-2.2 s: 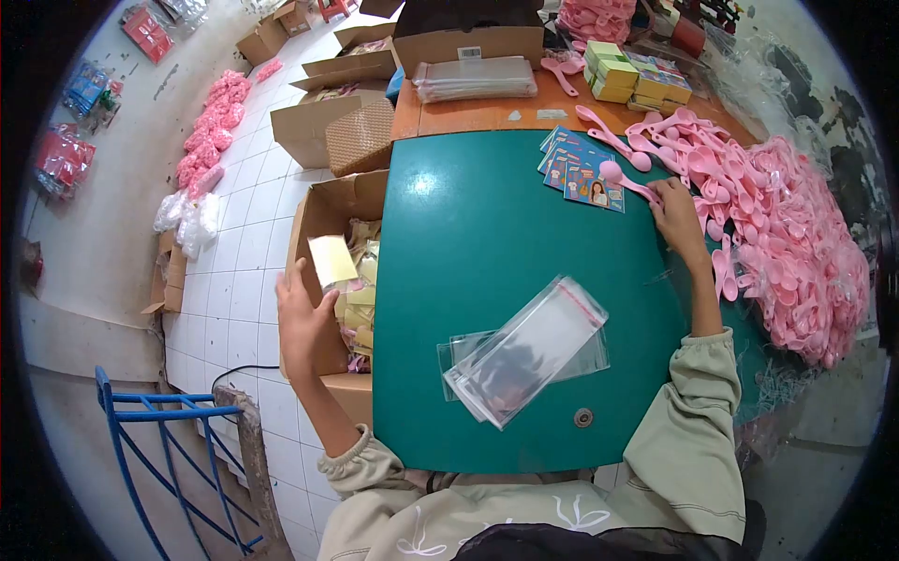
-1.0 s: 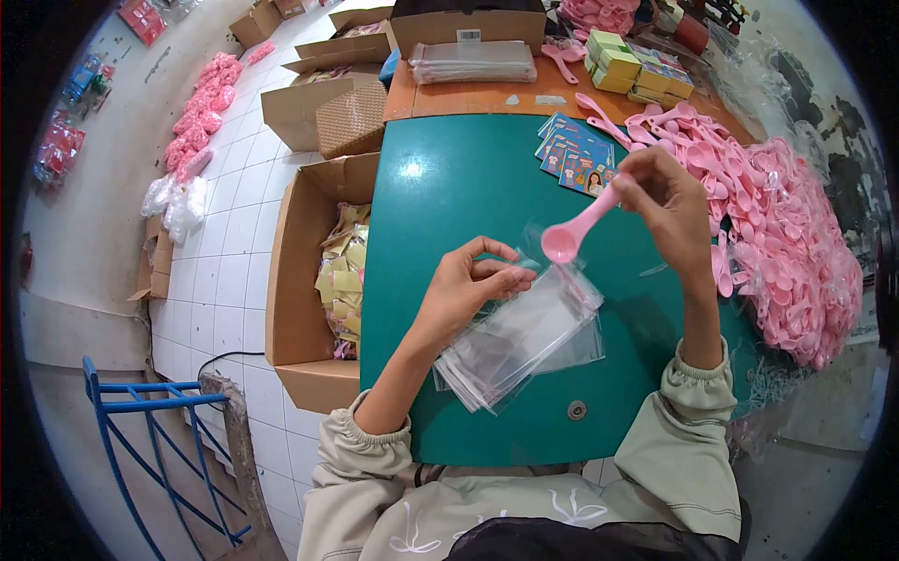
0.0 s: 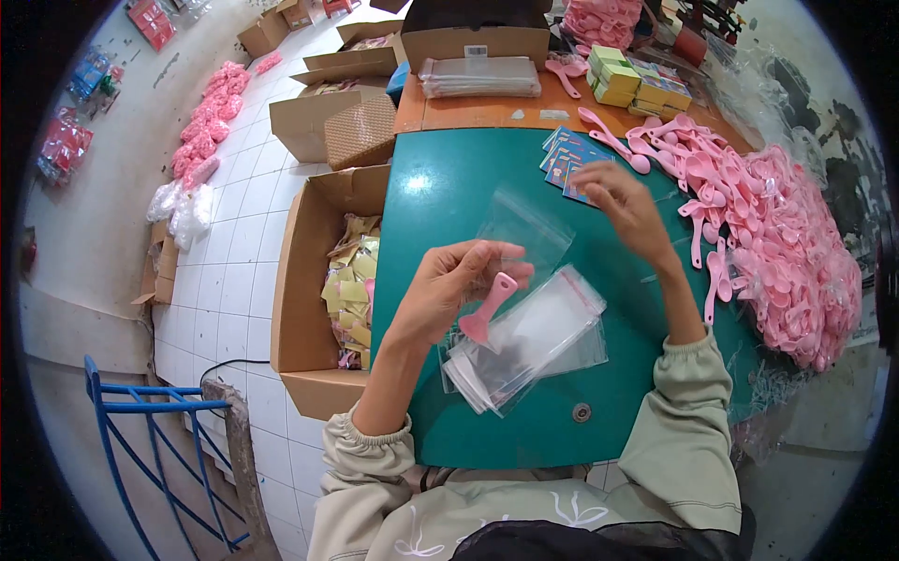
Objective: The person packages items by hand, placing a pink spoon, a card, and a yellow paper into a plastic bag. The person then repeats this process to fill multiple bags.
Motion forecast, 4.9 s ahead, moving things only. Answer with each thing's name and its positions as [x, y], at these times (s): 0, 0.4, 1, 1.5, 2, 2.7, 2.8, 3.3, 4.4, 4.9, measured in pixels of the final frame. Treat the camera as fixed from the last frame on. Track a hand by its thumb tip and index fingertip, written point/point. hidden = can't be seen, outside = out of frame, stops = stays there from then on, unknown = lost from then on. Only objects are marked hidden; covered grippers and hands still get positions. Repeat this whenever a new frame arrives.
pink plastic spoon: [487, 309] [473, 295] [502, 310] [526, 269] [530, 212] [516, 248] [514, 252] [506, 271] [528, 257] [524, 253]
clear plastic bag: [506, 264] [508, 257] [526, 289] [537, 255] [549, 225] [501, 242] [500, 245] [498, 251] [504, 240] [499, 234]
blue picture card with yellow back: [584, 178] [603, 191] [565, 276] [534, 251] [516, 198] [490, 221] [489, 225] [483, 234] [495, 228] [489, 226]
left hand: [484, 241]/[514, 253] [501, 232]/[518, 244] [539, 263]/[541, 263] [477, 267]/[478, 232] [477, 254]/[460, 225] [486, 284]/[479, 245] [487, 285]/[480, 246] [476, 272]/[462, 233] [486, 284]/[488, 275] [492, 272]/[481, 271]
right hand: [588, 198]/[581, 191] [619, 188]/[626, 175] [567, 267]/[568, 242] [566, 243]/[580, 243] [550, 242]/[552, 218] [509, 312]/[512, 296] [511, 316]/[515, 302] [524, 350]/[529, 338] [541, 275]/[546, 262] [532, 244]/[538, 248]

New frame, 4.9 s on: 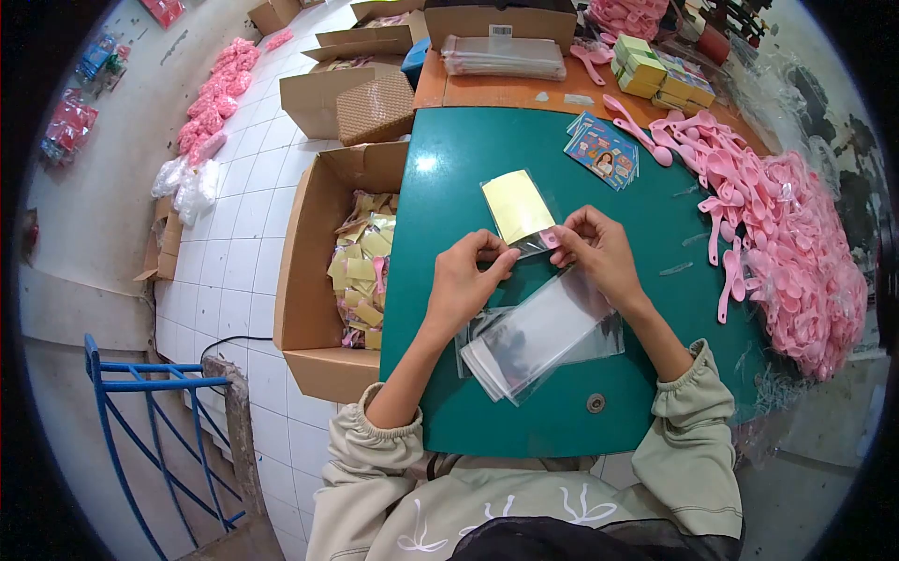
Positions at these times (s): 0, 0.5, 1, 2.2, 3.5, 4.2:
clear plastic bag: [521, 216] [518, 217] [327, 232] hidden hidden hidden
blue picture card with yellow back: [517, 206] [515, 209] [325, 226] hidden hidden hidden
pink plastic spoon: hidden hidden hidden [621, 268] [588, 231] [523, 279]
clear plastic bag: [534, 334] [534, 334] [534, 334] [543, 315] [556, 270] [524, 226]
left hand: [514, 254]/[502, 253] [513, 256]/[504, 229] [347, 226]/[330, 202] [553, 258]/[544, 256] [555, 243]/[566, 245] [500, 210]/[543, 215]
right hand: [557, 228]/[562, 233] [553, 235]/[549, 219] [713, 167]/[718, 148] [642, 270]/[628, 262] [619, 188]/[627, 185] [655, 124]/[659, 120]

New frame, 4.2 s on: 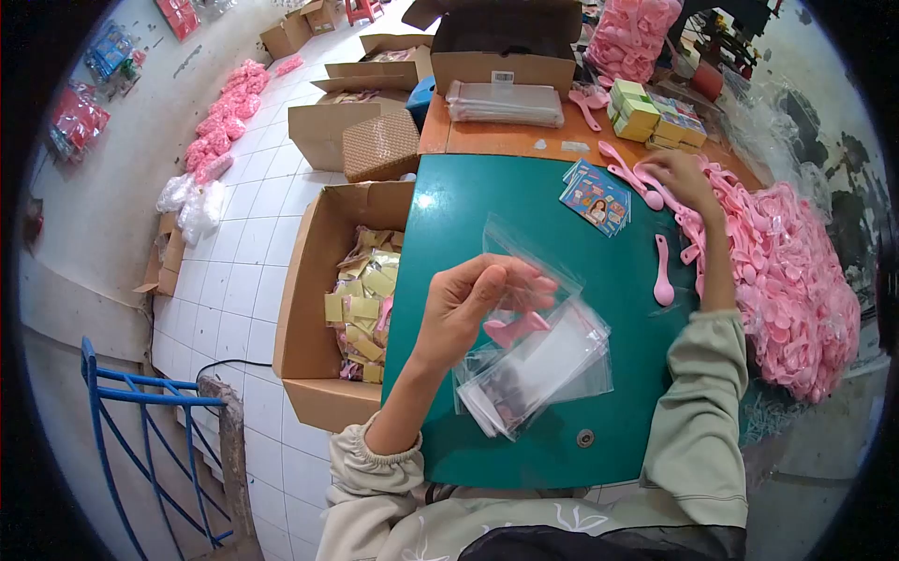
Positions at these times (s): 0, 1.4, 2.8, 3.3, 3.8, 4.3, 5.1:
pink plastic spoon: [515, 328] [496, 285] [541, 318] [549, 336] [544, 363] [540, 385] [532, 396]
clear plastic bag: [517, 285] [522, 270] [554, 311] [560, 351] [520, 358] [522, 366] [521, 377]
blue picture card with yellow back: [597, 208] [598, 230] [559, 292] [536, 308] [520, 331] [522, 343] [519, 350]
left hand: [497, 268]/[535, 270] [537, 230]/[542, 245] [529, 321]/[516, 226] [500, 373]/[476, 321] [489, 414]/[481, 369] [498, 405]/[487, 362] [503, 419]/[513, 402]
right hand: [646, 170]/[651, 165] [628, 208]/[625, 192] [605, 309]/[599, 297] [568, 370]/[568, 345] [524, 429]/[527, 415] [520, 444]/[519, 423] [719, 299]/[724, 275]

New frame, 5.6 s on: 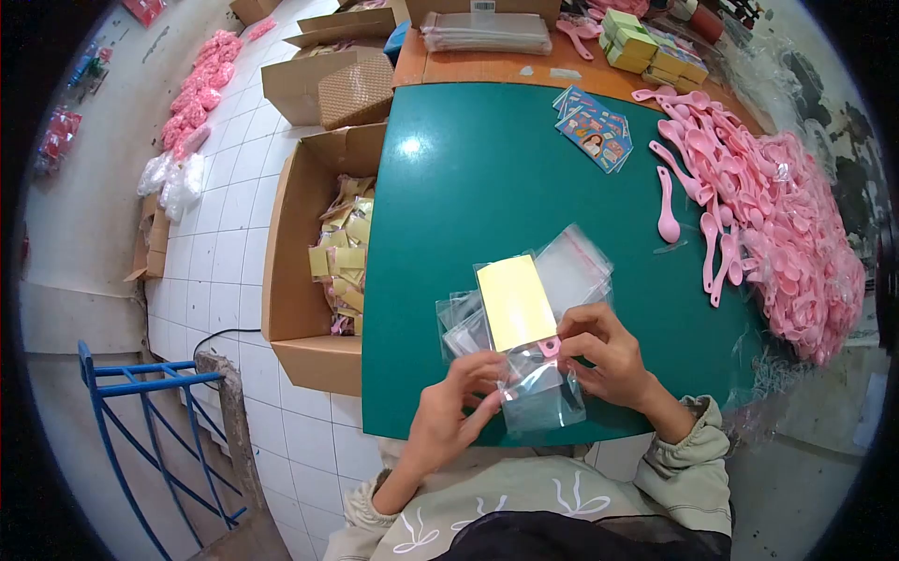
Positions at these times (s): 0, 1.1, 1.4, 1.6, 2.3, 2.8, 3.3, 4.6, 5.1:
pink plastic spoon: [548, 345] [541, 349] [539, 353] [534, 366] hidden hidden hidden hidden hidden
clear plastic bag: [527, 341] [512, 315] [513, 314] [507, 324] hidden hidden hidden hidden hidden
pink plastic spoon: [667, 206] [667, 206] [667, 206] [667, 206] [649, 196] [598, 222] [597, 199] [519, 261] [490, 265]
clear plastic bag: hidden hidden hidden hidden [550, 299] [532, 293] [532, 280] [529, 233] [518, 218]
left hand: [496, 391]/[502, 372] [496, 363]/[487, 351] [495, 361]/[484, 327] [485, 374]/[474, 326] [552, 263]/[543, 233] [538, 252]/[534, 241] [536, 235]/[528, 217] [518, 210]/[545, 228] [488, 191]/[523, 200]
right hand: [555, 360]/[560, 352] [550, 336]/[554, 330] [547, 342]/[540, 303] [558, 338]/[551, 293] [663, 174]/[656, 147] [621, 200]/[624, 183] [634, 166]/[644, 150] [613, 225]/[583, 205] [629, 147]/[635, 137]

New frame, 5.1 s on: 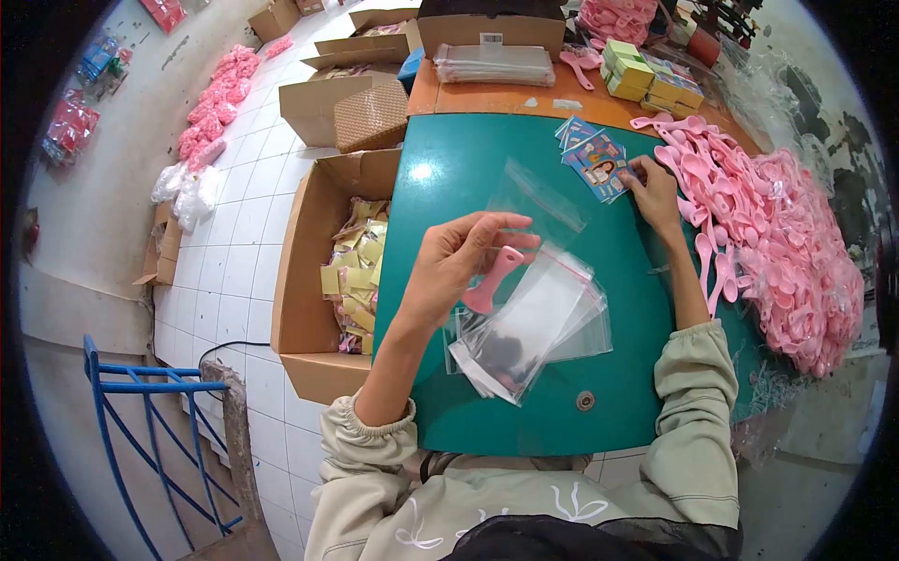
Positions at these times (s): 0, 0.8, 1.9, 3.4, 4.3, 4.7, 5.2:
pink plastic spoon: [492, 280] [497, 289] [511, 319] [502, 371] [513, 382] [516, 375] [525, 369]
clear plastic bag: [517, 238] [518, 262] [535, 294] [498, 343] [496, 369] [498, 363] [499, 335]
blue picture card with yellow back: [604, 171] [589, 239] [552, 290] [498, 322] [496, 332] [495, 324] [496, 323]
blue picture card with yellow back: hidden [622, 262] [599, 227] stops
left hand: [491, 214]/[522, 223] [511, 230]/[533, 245] [542, 273]/[540, 242] [463, 416]/[442, 355] [475, 391]/[484, 345] [475, 387]/[490, 357] [482, 400]/[481, 386]
right hand: [626, 173]/[632, 164] [626, 207]/[628, 195] [561, 291]/[570, 272] [480, 426]/[483, 413] [731, 266]/[726, 251] [540, 395]/[535, 369] [535, 389]/[540, 376]

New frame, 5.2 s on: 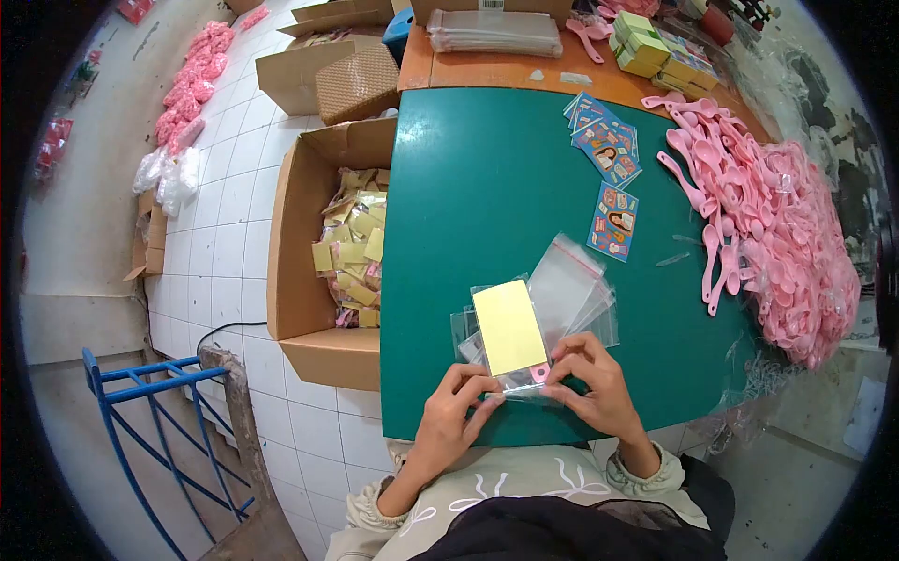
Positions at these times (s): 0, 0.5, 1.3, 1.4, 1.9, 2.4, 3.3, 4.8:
pink plastic spoon: [538, 373] [536, 375] [388, 310] hidden hidden hidden hidden hidden
clear plastic bag: [511, 338] [509, 338] [360, 273] [335, 254] hidden hidden hidden hidden
blue picture card with yellow back: [508, 327] [506, 328] [355, 265] [333, 248] hidden hidden hidden hidden
blue picture card with yellow back: [612, 222] [612, 222] [612, 222] [612, 222] [612, 222] [612, 222] [612, 222] [634, 272]
pink plastic spoon: [680, 180] [680, 180] [680, 180] [680, 180] [672, 168] [600, 225] [572, 238] [526, 313]
clear plastic bag: hidden hidden [538, 318] [538, 318] [538, 311] [535, 300] [537, 291] [542, 299]
left hand: [495, 401]/[494, 388] [498, 389]/[485, 376] [358, 328]/[339, 288] [349, 299]/[328, 266] [542, 274]/[536, 249] [538, 269]/[534, 259] [542, 255]/[537, 233] [536, 251]/[554, 260]
right hand: [547, 390]/[552, 379] [546, 359]/[553, 353] [638, 255]/[636, 236] [657, 217]/[656, 200] [677, 172]/[678, 157] [618, 195]/[616, 191] [594, 205]/[614, 186] [668, 245]/[658, 230]

